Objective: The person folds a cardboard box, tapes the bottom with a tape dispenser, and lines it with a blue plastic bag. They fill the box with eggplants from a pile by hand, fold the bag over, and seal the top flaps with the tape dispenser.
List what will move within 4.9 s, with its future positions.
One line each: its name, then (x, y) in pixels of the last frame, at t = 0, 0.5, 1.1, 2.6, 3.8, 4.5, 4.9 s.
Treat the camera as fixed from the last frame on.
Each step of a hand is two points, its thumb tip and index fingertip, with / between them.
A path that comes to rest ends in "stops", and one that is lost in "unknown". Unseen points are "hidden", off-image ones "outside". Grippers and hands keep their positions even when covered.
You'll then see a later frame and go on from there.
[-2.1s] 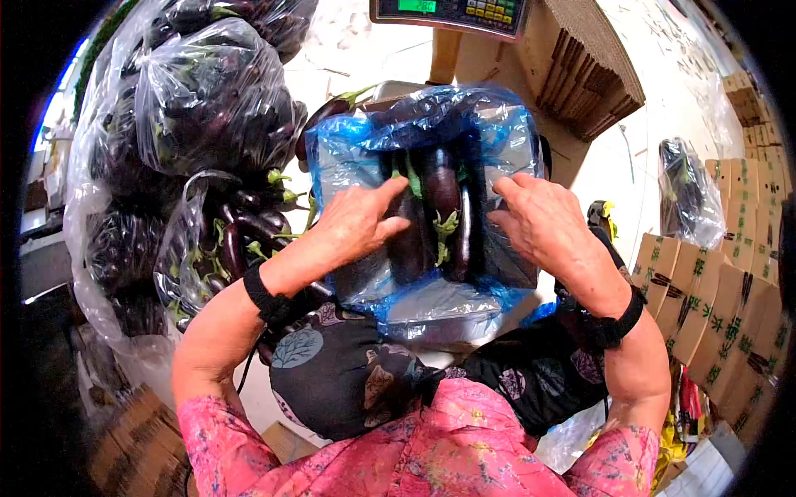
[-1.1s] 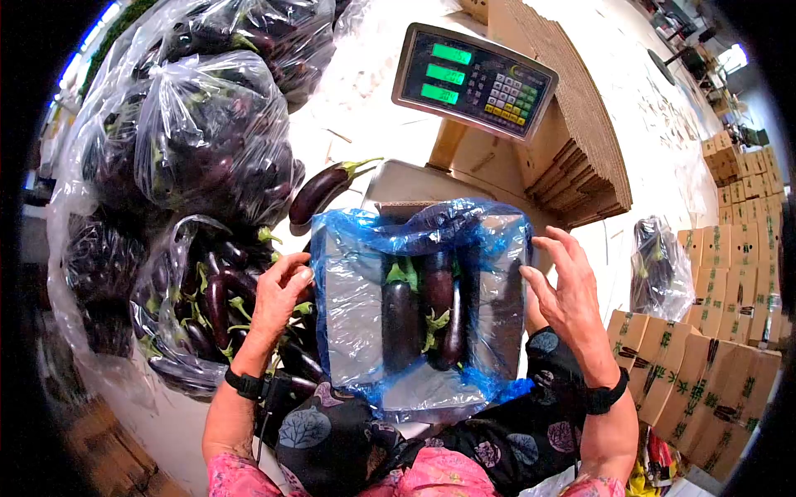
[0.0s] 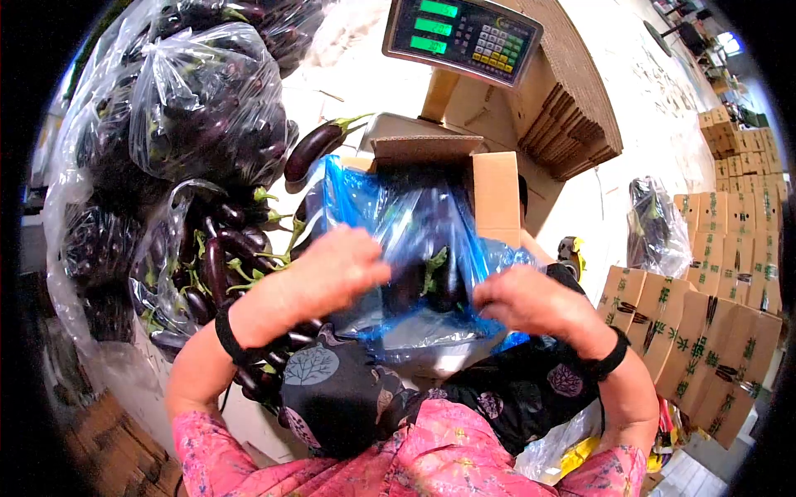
blue plastic liner bag: (420, 261) (411, 264) (430, 291) (417, 257) (404, 246) (410, 238) (407, 247)
left hand: (353, 277)/(364, 274) (322, 190)/(323, 195) (328, 325)/(370, 264) (401, 243)/(455, 225) (402, 203)/(402, 198) (314, 141)/(301, 141) (406, 208)/(406, 202)
right hand: (489, 313)/(487, 305) (505, 289)/(506, 253) (494, 346)/(504, 332) (419, 272)/(412, 264) (412, 247)/(402, 223) (418, 238)/(398, 207) (418, 239)/(406, 218)

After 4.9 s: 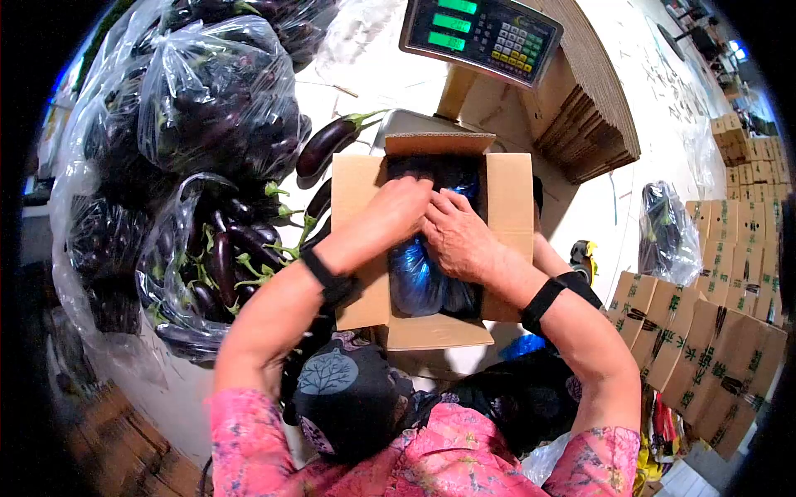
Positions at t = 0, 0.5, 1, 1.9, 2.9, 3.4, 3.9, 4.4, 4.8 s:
cardboard box: (434, 239) (440, 240) (437, 247) (437, 241) (441, 229) (430, 229) (434, 232) (448, 235) (454, 237)
blue plastic liner bag: (423, 248) (427, 246) (429, 267) (447, 260) (447, 260) hidden hidden hidden hidden
left hand: (421, 208)/(421, 201) (403, 153)/(422, 120) (411, 214)/(436, 186) (429, 289)/(443, 199) (434, 188)/(413, 132) (447, 183)/(445, 144) (455, 188)/(448, 149) (465, 193)/(458, 148) (468, 203)/(466, 154)
right hand: (432, 239)/(421, 217) (424, 238)/(425, 215) (435, 254)/(428, 227) (514, 247)/(524, 228) (428, 273)/(433, 232) (444, 254)/(459, 212) (468, 222)/(471, 138) (474, 226)/(476, 147) (475, 223)/(482, 147)

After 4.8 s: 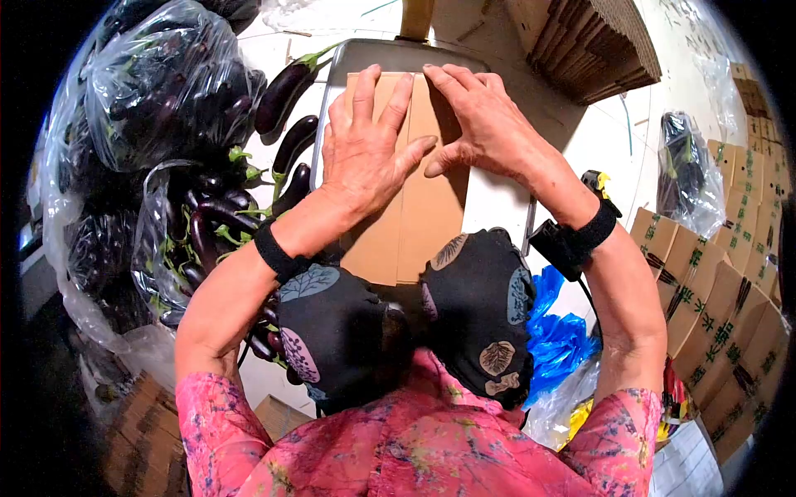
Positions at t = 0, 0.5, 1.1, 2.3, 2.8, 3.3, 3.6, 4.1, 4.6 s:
cardboard box: (405, 186) (418, 174) (420, 170) (407, 183) (388, 190) (329, 151) stops
yellow tape dispenser: (597, 186) (597, 186) (586, 205) (547, 148) (387, 171) (399, 174) (433, 169) (452, 160) (451, 167)
left hand: (424, 140)/(411, 78) (417, 129)/(417, 78) (426, 124)/(422, 70) (417, 107)/(403, 69) (400, 99)/(388, 67) (354, 155)/(369, 160) (380, 219)/(374, 148) (388, 197)/(367, 163) (360, 165)/(386, 169)
right hand: (438, 162)/(433, 65) (535, 121)/(552, 77) (582, 215)/(604, 213) (577, 198)/(576, 108) (433, 220)/(445, 149) (436, 226)/(452, 151) (448, 226)/(463, 157) (456, 225)/(476, 151) (452, 230)/(477, 158)

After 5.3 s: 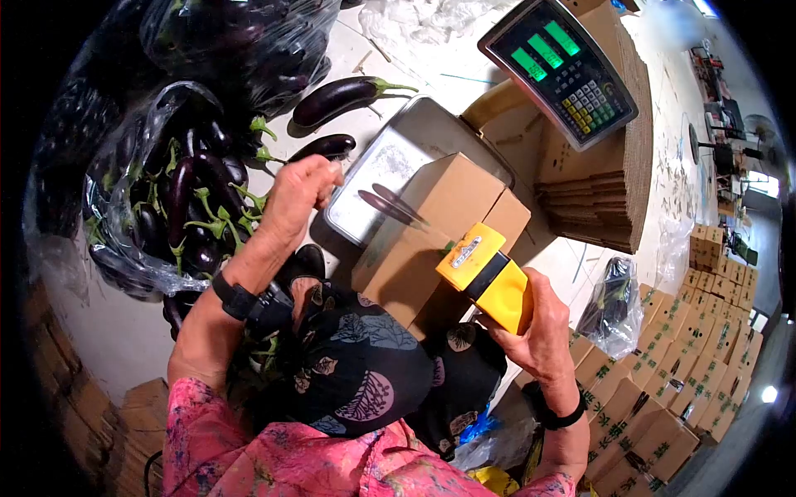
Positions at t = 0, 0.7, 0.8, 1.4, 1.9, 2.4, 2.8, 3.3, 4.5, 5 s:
cardboard box: (435, 242) (435, 242) (437, 238) (441, 238) (479, 246) (484, 254) (466, 264) (474, 261) (469, 255) (466, 231)
yellow tape dispenser: (486, 277) (472, 273) (473, 275) (475, 276) (476, 277) (476, 280) (478, 278) (485, 281) (512, 297) (452, 229)
left hand: (337, 164)/(337, 183) (378, 200)/(367, 211) (393, 206)/(381, 214) (381, 187)/(376, 186) (496, 218)/(517, 176) (502, 207)/(514, 194) (501, 204)/(503, 190) (502, 203)/(501, 190) (420, 217)/(426, 215) (414, 180)/(400, 157)
right hand: (487, 317)/(517, 271) (484, 318)/(510, 268) (484, 320)/(510, 269) (486, 317)/(513, 275) (492, 321)/(515, 275) (493, 321)/(517, 282) (491, 317)/(516, 277) (502, 320)/(525, 286) (520, 315)/(535, 295) (468, 264)/(491, 240)

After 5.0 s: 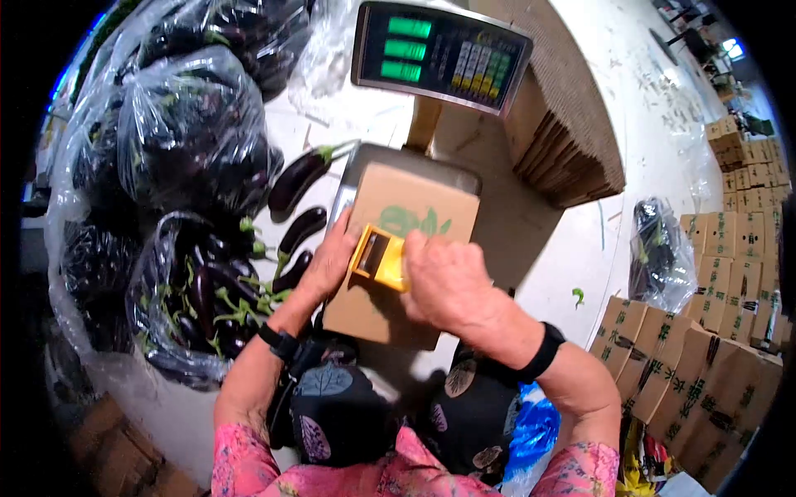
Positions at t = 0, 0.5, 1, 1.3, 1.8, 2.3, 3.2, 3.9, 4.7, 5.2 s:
cardboard box: (404, 255) (397, 253) (396, 257) (396, 259) (417, 256) (396, 246) (382, 249) (380, 245) (392, 245) (399, 249)
yellow tape dispenser: (382, 260) (386, 263) (488, 288) (471, 285) (433, 270) (373, 250) (509, 312) (473, 270) (542, 295) (475, 227)
left hand: (356, 227)/(349, 210) (357, 222)/(354, 207) (356, 222)/(352, 205) (351, 216)/(364, 221) (375, 218)/(382, 205) (366, 225)/(368, 206) (357, 210)/(353, 207) (351, 207)/(361, 204) (295, 261)/(314, 261) (315, 292)/(339, 305)
right hand: (414, 285)/(425, 254) (424, 293)/(431, 255) (495, 304)/(508, 280) (484, 298)/(488, 276) (460, 298)/(479, 271) (409, 279)/(420, 242) (517, 325)/(527, 308) (478, 296)/(496, 272) (555, 291)/(550, 280) (490, 212)/(475, 204)

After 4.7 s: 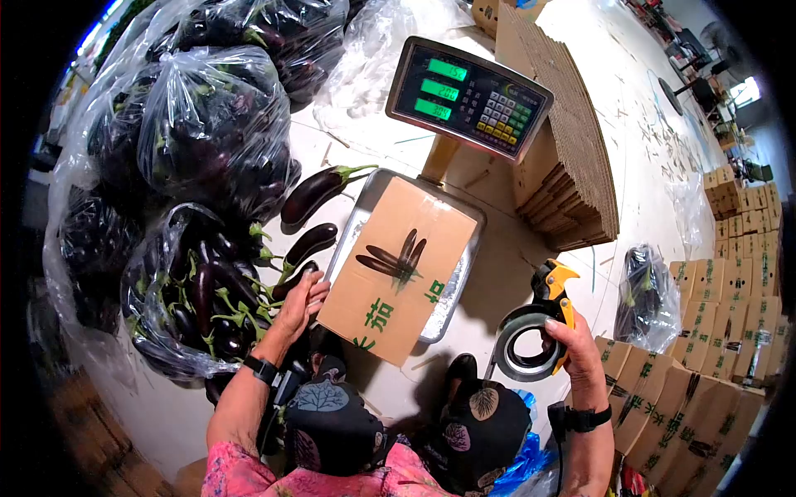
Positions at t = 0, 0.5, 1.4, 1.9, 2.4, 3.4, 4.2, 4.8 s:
cardboard box: (397, 270) (403, 274) (454, 308) (459, 315) (393, 264) (402, 285) (402, 285) (389, 284)
yellow tape dispenser: (537, 326) (489, 260) (549, 304) (534, 310) (505, 318) (467, 299) (419, 289) (409, 281)
left hand: (306, 272)/(322, 275) (320, 305)/(341, 321) (367, 316)/(388, 334) (389, 318)/(407, 331) (317, 254)/(325, 242) (403, 259)/(422, 277) (288, 231)/(292, 243) (352, 247)/(350, 251)
right hand: (550, 322)/(546, 313) (504, 249)/(489, 240) (568, 303)/(553, 293) (552, 307)/(540, 289) (520, 330)/(502, 284) (466, 336)/(488, 293) (429, 323)/(453, 286) (422, 310)/(437, 274)

